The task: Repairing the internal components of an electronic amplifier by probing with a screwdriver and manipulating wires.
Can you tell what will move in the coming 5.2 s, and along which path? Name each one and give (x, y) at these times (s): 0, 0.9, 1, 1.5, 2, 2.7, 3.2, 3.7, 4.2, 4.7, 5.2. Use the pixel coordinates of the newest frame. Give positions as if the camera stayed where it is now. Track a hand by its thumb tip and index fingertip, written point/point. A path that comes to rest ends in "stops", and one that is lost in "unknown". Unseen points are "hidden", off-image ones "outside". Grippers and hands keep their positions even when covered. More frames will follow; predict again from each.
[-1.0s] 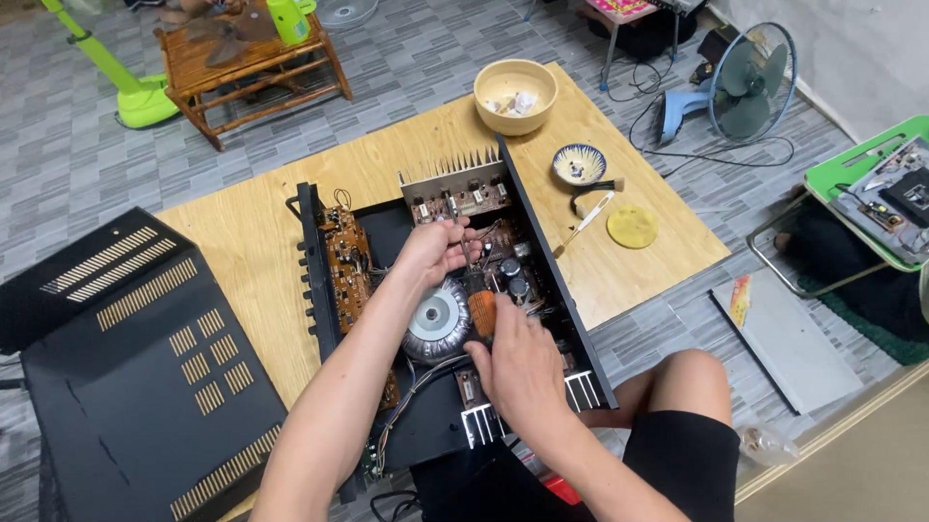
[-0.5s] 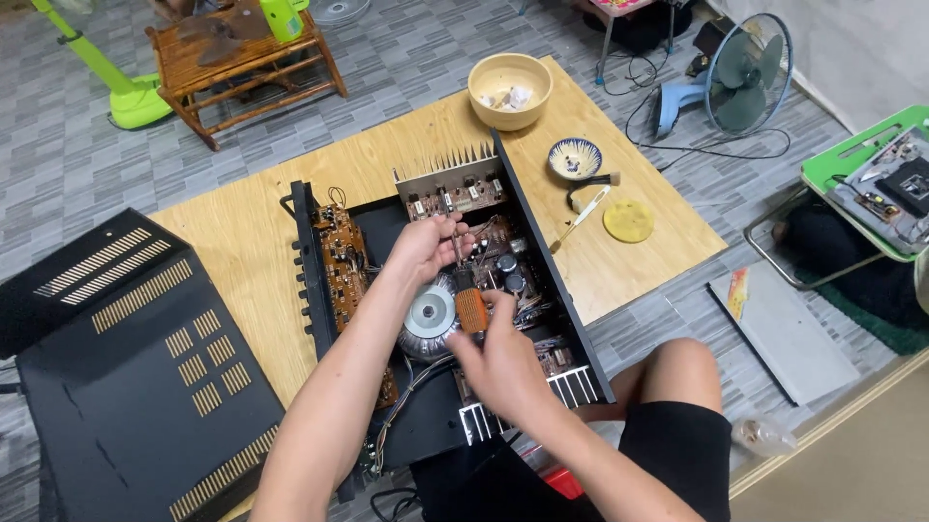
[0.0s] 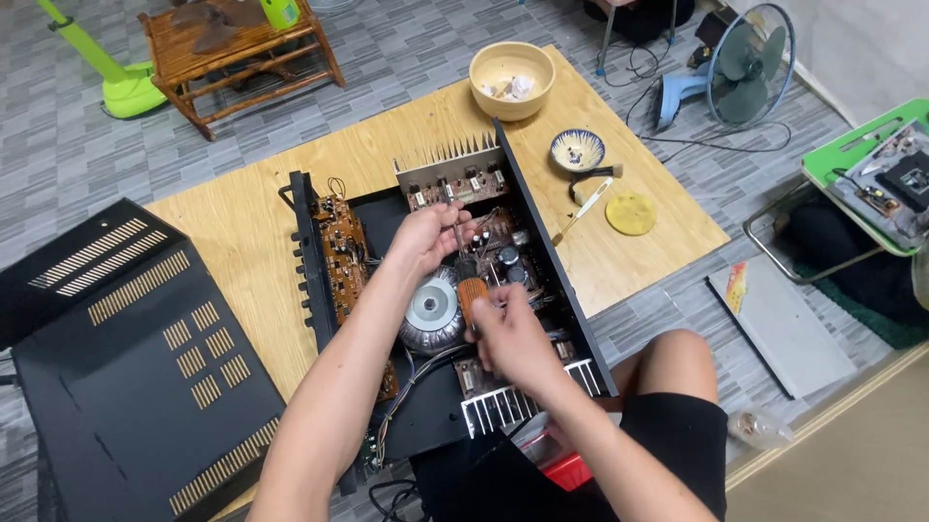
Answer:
right hand: (477, 303)/(485, 303) (460, 304)/(486, 301) (473, 289)/(487, 297) (459, 295)/(484, 300) (459, 311)/(484, 300) (478, 291)/(472, 300) (459, 308)/(490, 290) (475, 325)/(505, 294) (452, 334)/(494, 284) (471, 300)/(486, 290) (500, 271)/(460, 297)

